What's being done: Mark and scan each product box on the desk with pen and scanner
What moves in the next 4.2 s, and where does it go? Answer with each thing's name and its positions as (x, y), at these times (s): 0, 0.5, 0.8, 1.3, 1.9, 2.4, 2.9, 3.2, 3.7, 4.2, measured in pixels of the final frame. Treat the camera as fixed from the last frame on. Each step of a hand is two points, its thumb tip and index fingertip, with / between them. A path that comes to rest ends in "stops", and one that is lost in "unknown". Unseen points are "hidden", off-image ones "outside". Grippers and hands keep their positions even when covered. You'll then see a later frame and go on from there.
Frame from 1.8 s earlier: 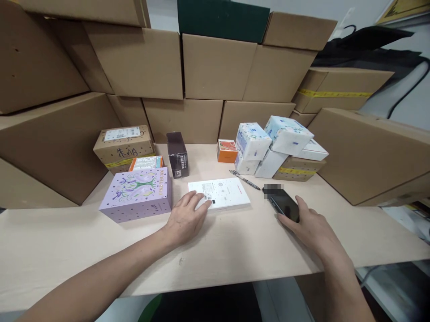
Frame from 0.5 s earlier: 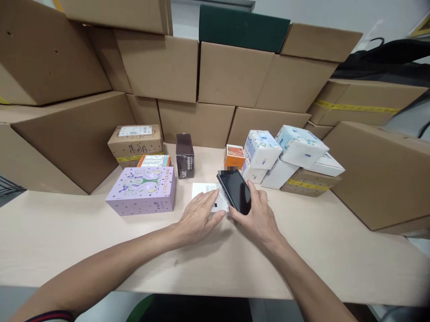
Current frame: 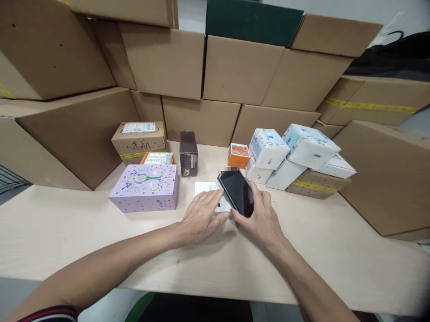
black handheld scanner: (237, 191) (237, 191) (237, 192) (237, 193) (239, 192) (288, 200) (293, 212) (298, 213) stops
flat white box: (215, 196) (215, 196) (215, 195) (215, 195) (215, 195) (228, 203) (231, 212) (232, 213) (234, 192) (200, 161)
right hand: (236, 208)/(250, 181) (235, 208)/(249, 181) (235, 208)/(248, 180) (235, 208)/(250, 180) (237, 206)/(252, 179) (285, 209)/(297, 188) (283, 209)/(297, 203) (249, 210)/(260, 222) (248, 189)/(247, 181) (203, 149)/(205, 154)

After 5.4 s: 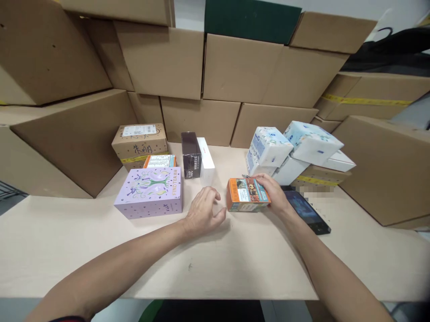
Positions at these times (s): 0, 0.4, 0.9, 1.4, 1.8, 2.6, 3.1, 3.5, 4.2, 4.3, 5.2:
small orange box: (247, 194) (243, 195) (238, 192) (237, 193) (238, 190) (241, 194) (242, 198) stops
black pen: (259, 186) (259, 186) (259, 186) (259, 186) (259, 186) (259, 186) (256, 184) (293, 174) (272, 174) (271, 174) (291, 169)
left hand: (223, 208)/(221, 202) (224, 210)/(222, 204) (227, 208)/(219, 201) (228, 212)/(219, 204) (224, 209)/(218, 204) (229, 209)/(227, 203) (232, 219)/(238, 203) (231, 214)/(237, 202) stops
right hand: (255, 177)/(253, 181) (260, 178)/(251, 178) (252, 199)/(247, 174) (250, 210)/(239, 181) (254, 185)/(248, 182) (251, 188)/(247, 203) (264, 190)/(263, 193) (275, 170)/(271, 171) (247, 180)/(248, 182) (246, 180)/(247, 183) (263, 176)/(261, 181)

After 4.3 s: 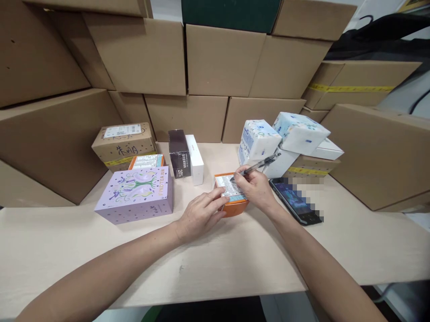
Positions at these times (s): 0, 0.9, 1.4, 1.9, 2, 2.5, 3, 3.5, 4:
black handheld scanner: (296, 200) (296, 200) (296, 200) (292, 200) (293, 200) (282, 193) (242, 200) (236, 197) (237, 199)
black pen: (256, 166) (276, 160) (245, 179) (244, 189) stops
left hand: (222, 210)/(229, 200) (222, 210)/(228, 199) (222, 209)/(227, 198) (222, 209)/(227, 197) (222, 208)/(227, 197) (224, 211)/(228, 191) (226, 209)/(227, 183) stops
right hand: (234, 175)/(236, 178) (251, 169)/(251, 175) (246, 188)/(252, 190) (281, 202)/(292, 184) (282, 205)/(295, 187) (265, 193)/(273, 172) (243, 203)/(256, 177) (243, 204)/(256, 176) (243, 204)/(257, 173)

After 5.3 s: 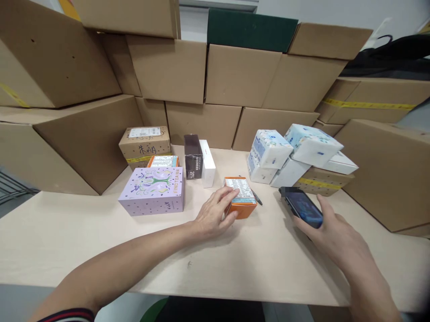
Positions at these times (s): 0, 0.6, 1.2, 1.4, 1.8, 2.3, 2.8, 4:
black handheld scanner: (302, 207) (312, 212) stops
small orange box: (241, 197) (237, 194) (221, 169) (213, 166) (216, 162) stops
white and blue tissue pack: (272, 148) (272, 148) (272, 148) (272, 148) (267, 147) (265, 153) (236, 194) (236, 188)
left hand: (234, 213)/(240, 190) (232, 230)/(246, 214) (234, 248)/(249, 238) (234, 246)/(248, 235) (235, 244)/(249, 233) (231, 220)/(239, 207) (215, 204)/(215, 181) (214, 202)/(213, 182)
right hand: (295, 213)/(317, 195) (272, 212)/(288, 192) (220, 176)/(223, 160) (224, 170)/(220, 156) (258, 147)/(272, 141) (271, 154)/(275, 143) (255, 179)/(248, 182) (261, 185)/(255, 197)

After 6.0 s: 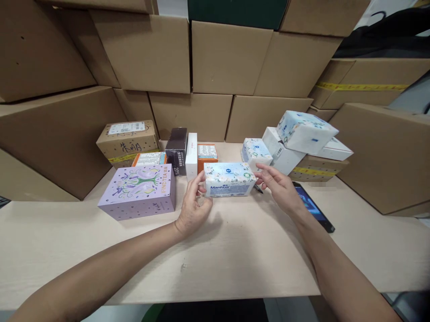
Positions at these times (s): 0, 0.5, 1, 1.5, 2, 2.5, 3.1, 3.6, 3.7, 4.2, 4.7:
black handheld scanner: (312, 207) (312, 207) (312, 207) (312, 207) (312, 207) (312, 207) (312, 207) (312, 207) (312, 207) (306, 209) (292, 198)
black pen: (258, 189) (266, 188) (279, 186) (300, 184) (318, 226) (294, 224) hidden (260, 187) (260, 187) (258, 195) (258, 195)
white and blue tissue pack: (230, 179) (230, 179) (233, 181) (219, 177) (235, 187) (232, 186) (233, 186) (231, 188) (231, 188) stops
left hand: (208, 198)/(203, 172) (210, 199)/(199, 172) (218, 200)/(208, 177) (217, 195)/(207, 168) (227, 202)/(232, 179) (227, 202)/(234, 180) (224, 203)/(232, 183) (217, 206)/(230, 188) (217, 205)/(229, 188) (218, 204)/(220, 178) (217, 204)/(220, 178)
right hand: (260, 169)/(254, 164) (253, 181)/(255, 182) (257, 182)/(255, 184) (276, 171)/(282, 171) (262, 189)/(263, 184) (252, 190)/(252, 193) (259, 185)/(257, 193) (255, 190)/(266, 196) (255, 189)/(266, 195) (284, 200)/(306, 207) (278, 189)/(292, 170)

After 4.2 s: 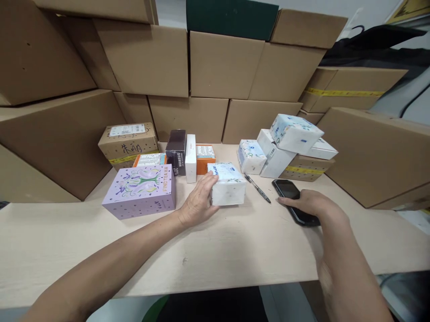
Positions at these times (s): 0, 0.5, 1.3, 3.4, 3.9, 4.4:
black handheld scanner: (296, 201) (283, 192) (266, 194) hidden (295, 215) (295, 215)
left hand: (217, 202)/(219, 177) (216, 202)/(218, 177) (217, 202)/(219, 177) (217, 211)/(230, 193) (219, 213)/(227, 197) (226, 220)/(232, 202)
right hand: (278, 197)/(298, 203) (272, 186)/(285, 169) (261, 175)/(255, 175) unknown

